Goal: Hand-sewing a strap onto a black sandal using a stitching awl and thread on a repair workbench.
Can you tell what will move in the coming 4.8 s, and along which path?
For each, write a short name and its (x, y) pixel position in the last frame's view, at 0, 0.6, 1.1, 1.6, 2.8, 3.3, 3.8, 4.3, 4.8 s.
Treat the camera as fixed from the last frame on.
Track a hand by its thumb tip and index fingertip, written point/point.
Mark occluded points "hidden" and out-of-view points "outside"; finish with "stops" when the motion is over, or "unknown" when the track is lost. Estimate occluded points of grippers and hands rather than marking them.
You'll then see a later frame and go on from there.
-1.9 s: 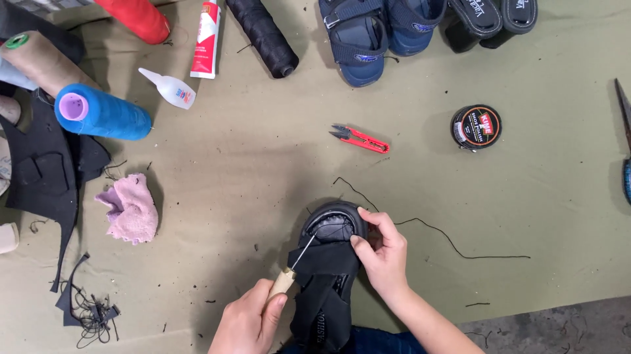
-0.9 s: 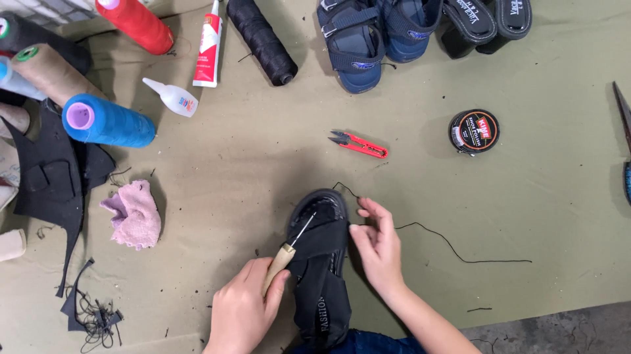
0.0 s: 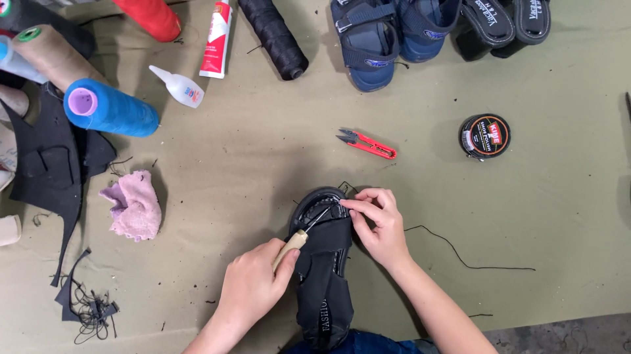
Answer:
wooden-handled stitching awl: (300, 236) (306, 230) (304, 229) (282, 236) (291, 223) (283, 221) (294, 223) (295, 217) (244, 200)
left hand: (292, 253)/(279, 265) (298, 247)/(287, 259) (297, 247)/(286, 254) (274, 257)/(264, 256) (281, 235)/(265, 246) (276, 236)/(267, 245) (284, 233)/(265, 245) (289, 226)/(277, 238) (252, 216)/(265, 218)
right hand: (354, 209)/(342, 204) (357, 209)/(344, 203) (357, 209)/(344, 203) (363, 212)/(339, 206) (366, 213)/(339, 206) (366, 213)/(339, 205) (365, 212)/(340, 204) (358, 206)/(343, 201) (437, 207)/(434, 200)

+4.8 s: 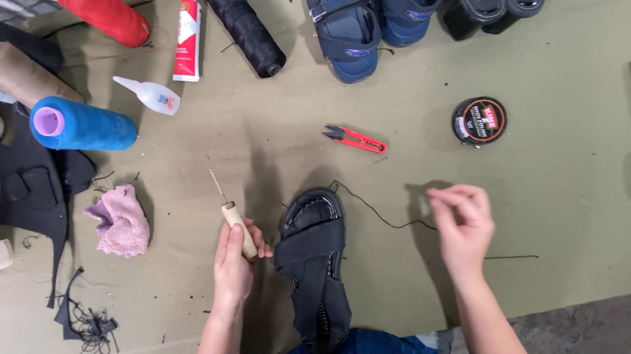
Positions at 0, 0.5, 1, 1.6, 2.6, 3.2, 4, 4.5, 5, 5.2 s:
wooden-handled stitching awl: (230, 208) (231, 211) (232, 213) (286, 181) (278, 179) (294, 191) (264, 196) (291, 217) (286, 213) (285, 212)
length of black thread: (416, 221) (417, 195) (349, 211) (336, 210) (336, 215) (365, 220) (369, 205) (349, 202) (351, 201) (358, 199)
left hand: (239, 225)/(254, 224) (237, 228)/(254, 224) (242, 229)/(251, 227) (303, 205)/(293, 199) (295, 200)/(286, 200) (308, 212)/(302, 211) (276, 211)/(278, 195) (297, 220)/(311, 216) (302, 219)/(301, 189) (300, 218)/(299, 188)
right hand: (431, 201)/(427, 194) (419, 189)/(418, 198) (343, 216)/(348, 219) (328, 212)/(333, 215) (332, 218)/(337, 220) (345, 230)/(348, 228) (370, 191)/(367, 195) (341, 186)/(331, 184) (347, 182)/(353, 188) (356, 179)/(361, 184)

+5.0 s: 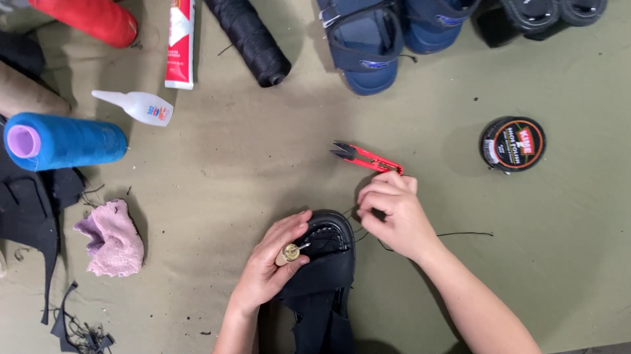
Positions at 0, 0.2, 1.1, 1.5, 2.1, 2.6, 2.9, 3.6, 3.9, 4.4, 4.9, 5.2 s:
wooden-handled stitching awl: (291, 253) (290, 250) (286, 242) (314, 237) (328, 233) (322, 231) (321, 228) (320, 228) (313, 236) (320, 234) (329, 231) (328, 228)
black cross-strap sandal: (319, 286) (315, 284) (318, 293) (324, 298) (336, 303) (336, 306) (334, 307) (333, 307) (331, 309) (329, 310) (326, 313) (323, 309)
length of black thread: (363, 229) (369, 227) (381, 224) (367, 212) (369, 196) (370, 196) (369, 196) (368, 199) (366, 200) (367, 201) (366, 202) (363, 204)
left hand: (308, 257)/(308, 226) (306, 256)/(305, 225) (299, 249)/(301, 225) (316, 249)/(313, 245) (325, 243)/(324, 244) (330, 241)/(322, 241) (329, 240)/(321, 240) (328, 241)/(320, 244) (318, 243)/(322, 238) (315, 240)/(325, 234) (325, 239)/(326, 236) (321, 239)/(320, 236)
right hand: (360, 212)/(366, 220) (369, 210)/(375, 218) (385, 202)/(388, 205) (342, 234)/(340, 233) (344, 236)/(345, 235) (341, 238)/(345, 237) (346, 238)/(354, 241) (344, 237)/(348, 248) (341, 236)/(345, 246) (339, 235)/(345, 246) (339, 237)/(345, 245) (348, 251)/(357, 252)

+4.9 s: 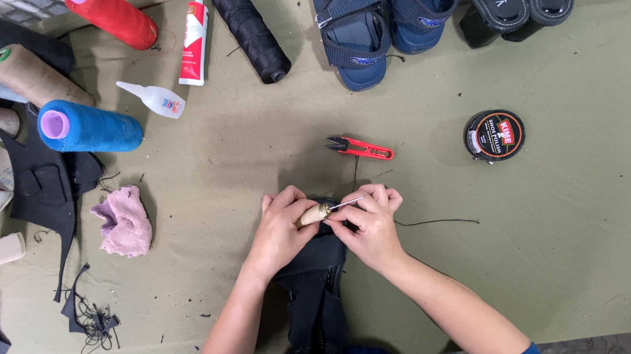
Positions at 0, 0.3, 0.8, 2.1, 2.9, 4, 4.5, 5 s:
wooden-handled stitching awl: (321, 211) (320, 208) (323, 190) (306, 201) (300, 205) (323, 224) (309, 218) (292, 210)
black cross-strap sandal: (314, 275) (313, 273) (307, 277) (296, 268) (299, 271) (313, 273) stops
length of black thread: (355, 182) (353, 186) (356, 209) (355, 208) (354, 210) (372, 214) (371, 213) (365, 204)
left hand: (318, 219)/(318, 216) (314, 218)/(313, 215) (316, 215)/(315, 205) (307, 218)/(310, 209) (303, 219)/(314, 202) (319, 223)/(327, 216) (310, 218)/(315, 212) (305, 215)/(299, 208)
right hand: (330, 214)/(334, 221) (338, 228)/(346, 230) (361, 205)/(354, 199) (378, 169)/(381, 184) (359, 195)/(361, 192) (381, 188)/(369, 185) (383, 189)/(380, 183) (343, 215)/(344, 209)

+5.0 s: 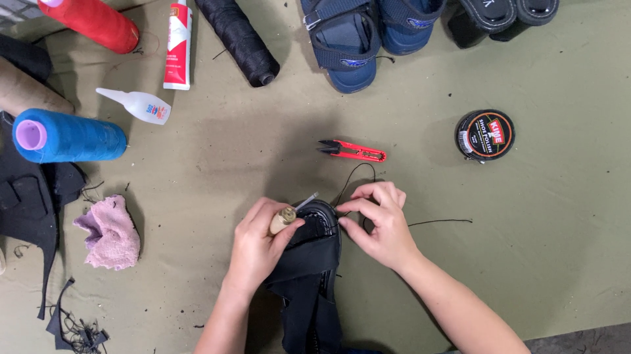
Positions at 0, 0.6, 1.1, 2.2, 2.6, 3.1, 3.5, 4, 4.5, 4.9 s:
wooden-handled stitching awl: (287, 215) (320, 221) (318, 223) (295, 225) (326, 236) (316, 237) (317, 230) (321, 223) stops
length of black thread: (361, 206) (370, 185) (371, 188) (363, 222) (361, 222) (363, 223) (363, 223) (389, 210) stops
left hand: (301, 220)/(294, 213) (310, 223)/(308, 218) (300, 225)/(300, 220) (291, 224)/(297, 220) (317, 229)/(319, 232) (311, 229)/(316, 228) (311, 228)/(310, 224) (313, 228)/(313, 220) stops
right hand: (339, 218)/(340, 212) (339, 231)/(344, 232) (331, 244)/(333, 248) (340, 228)/(340, 218) (334, 226)/(338, 218) (339, 218)/(341, 217) (337, 222)/(337, 220) (333, 223)/(331, 219) stops

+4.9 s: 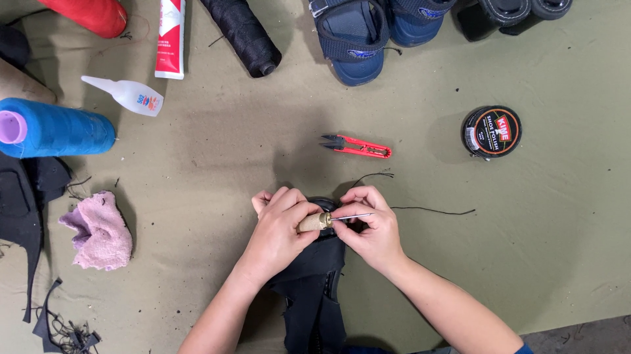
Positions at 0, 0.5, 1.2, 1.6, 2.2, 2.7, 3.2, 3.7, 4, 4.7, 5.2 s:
wooden-handled stitching awl: (324, 220) (325, 220) (324, 215) (302, 211) (324, 260) (337, 268) (334, 263) (334, 260) (336, 260) (313, 236) (317, 236)
length of black thread: (393, 207) (393, 208) (390, 208) (371, 221) (398, 209) (395, 210) (362, 237) (358, 231) (355, 230) (366, 225) (369, 225)
left hand: (317, 227)/(316, 219) (316, 229)/(314, 221) (317, 225)/(316, 216) (303, 221)/(304, 213) (316, 256)/(326, 239) (328, 265)/(326, 231) (323, 262)/(326, 231) (327, 262)/(327, 231) (327, 261)/(328, 229) (313, 243)/(300, 211) (313, 244)/(303, 211)
right hand: (333, 220)/(334, 217) (332, 220)/(333, 218) (331, 221)/(333, 218) (340, 220)/(345, 221) (344, 228)/(344, 229) (342, 227)/(341, 230) (342, 202)/(332, 200) (357, 199)/(359, 211) (366, 191)/(366, 205) (375, 174)/(373, 189) (378, 172)/(374, 186)

